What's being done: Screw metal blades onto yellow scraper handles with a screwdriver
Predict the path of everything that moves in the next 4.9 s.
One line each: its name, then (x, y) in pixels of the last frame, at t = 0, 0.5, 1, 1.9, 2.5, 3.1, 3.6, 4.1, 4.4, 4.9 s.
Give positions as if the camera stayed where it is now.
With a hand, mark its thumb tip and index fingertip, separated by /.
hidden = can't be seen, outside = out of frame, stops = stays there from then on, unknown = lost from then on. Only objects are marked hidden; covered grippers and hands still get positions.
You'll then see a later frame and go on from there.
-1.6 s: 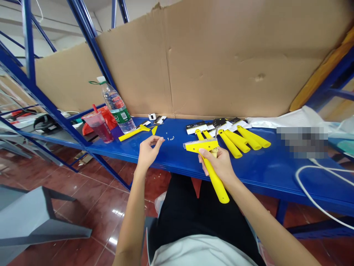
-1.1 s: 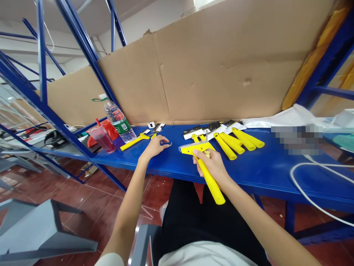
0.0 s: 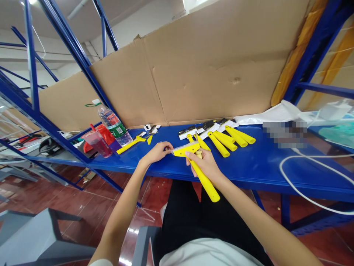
yellow scraper with metal blade: (197, 168) (197, 169) (196, 169) (196, 170) (204, 162) (203, 163) (193, 172) (183, 189) stops
yellow and black screwdriver: (199, 153) (199, 152) (197, 153) (195, 155) (201, 171) (199, 172) (193, 183) (178, 169) stops
left hand: (171, 150)/(172, 151) (167, 145)/(168, 147) (175, 153)/(176, 153) (181, 157)/(178, 151) (177, 156)/(179, 154) (172, 153)/(173, 156) (167, 152)/(166, 151) (174, 164)/(173, 166) (173, 166)/(172, 164) (173, 167)/(169, 164)
right hand: (183, 152)/(189, 160) (183, 152)/(189, 160) (182, 153)/(189, 163) (180, 156)/(187, 163) (190, 142)/(195, 150) (188, 143)/(193, 154) (178, 156)/(182, 167) (163, 172)/(169, 181) (161, 174)/(168, 181) (161, 176)/(168, 179)

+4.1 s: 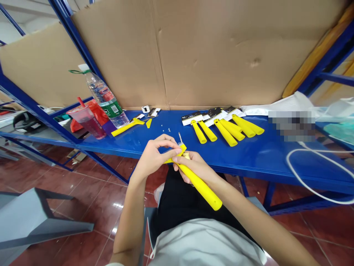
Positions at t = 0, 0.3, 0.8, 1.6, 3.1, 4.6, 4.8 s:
yellow scraper with metal blade: (191, 176) (189, 177) (188, 177) (189, 174) (204, 141) (155, 135) (154, 137)
yellow and black screwdriver: (186, 155) (183, 156) (184, 157) (186, 154) (212, 140) (212, 135) (205, 123)
left hand: (182, 150)/(180, 151) (181, 152)/(178, 150) (181, 153)/(175, 150) (182, 146)/(179, 144) (202, 154)/(206, 131) (157, 145)/(147, 120) (155, 146)/(147, 120)
right hand: (170, 157)/(175, 167) (168, 160)/(173, 168) (167, 162)/(173, 165) (170, 156)/(175, 161) (196, 136)/(202, 142) (204, 131)/(208, 132) (191, 124)/(195, 125)

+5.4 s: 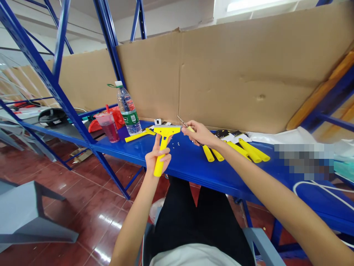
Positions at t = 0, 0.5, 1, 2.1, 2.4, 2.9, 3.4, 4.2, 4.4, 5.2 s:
yellow scraper with metal blade: (163, 146) (159, 143) (160, 143) (160, 143) (162, 144) (172, 149) stops
yellow and black screwdriver: (191, 131) (193, 133) (196, 132) (196, 133) (199, 128) (201, 125) (198, 128) stops
small silver screw: (179, 145) (179, 145) (179, 145) (180, 144) (182, 136) (182, 132) (180, 135) hidden hidden hidden
left hand: (163, 153)/(156, 130) (160, 149)/(152, 129) (161, 147)/(154, 130) (162, 148)/(153, 129) (164, 146)/(158, 131) (174, 149)/(173, 137) (176, 150)/(175, 137) stops
right hand: (181, 133)/(184, 131) (192, 136)/(193, 132) (196, 127)/(202, 125) (196, 126)/(201, 125) (201, 121)/(206, 118) (204, 117)/(209, 116) (199, 122)/(204, 120) stops

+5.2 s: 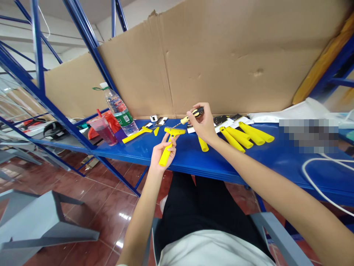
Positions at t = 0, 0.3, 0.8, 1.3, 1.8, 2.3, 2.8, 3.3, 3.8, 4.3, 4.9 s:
right hand: (188, 112)/(194, 109) (187, 113)/(194, 108) (187, 114)/(194, 108) (187, 114)/(194, 106) (187, 113)/(195, 106) (189, 112)/(196, 102) (188, 113)/(194, 97) (185, 117)/(193, 94) (183, 116)/(191, 96) (182, 118)/(187, 99) (187, 114)/(191, 101)

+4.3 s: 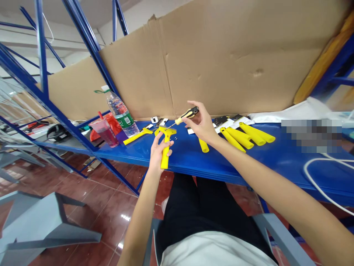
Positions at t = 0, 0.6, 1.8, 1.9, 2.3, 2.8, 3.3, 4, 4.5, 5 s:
right hand: (182, 119)/(186, 100) (187, 115)/(190, 103) (182, 119)/(188, 115) stops

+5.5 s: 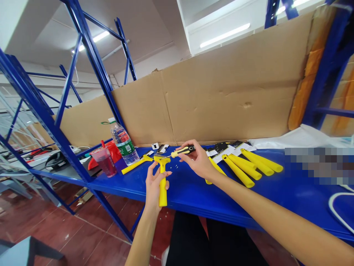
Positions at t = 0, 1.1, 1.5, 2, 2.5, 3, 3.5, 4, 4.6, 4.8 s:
yellow scraper with metal blade: (163, 177) (152, 172) (150, 173) (152, 172) (159, 175) (162, 175) stops
yellow and black screwdriver: (179, 153) (184, 154) (180, 161) (184, 152) (190, 143) (187, 148) stops
left hand: (169, 170)/(158, 161) (154, 170)/(143, 158) (151, 174)/(141, 156) (154, 171)/(146, 158) (159, 171)/(154, 160) (164, 172)/(160, 162) stops
right hand: (178, 153)/(184, 147) (182, 151)/(187, 141) (178, 159)/(180, 150) (182, 149)/(187, 142) (187, 143)/(195, 135) (184, 147)/(190, 138) (183, 148)/(189, 140) stops

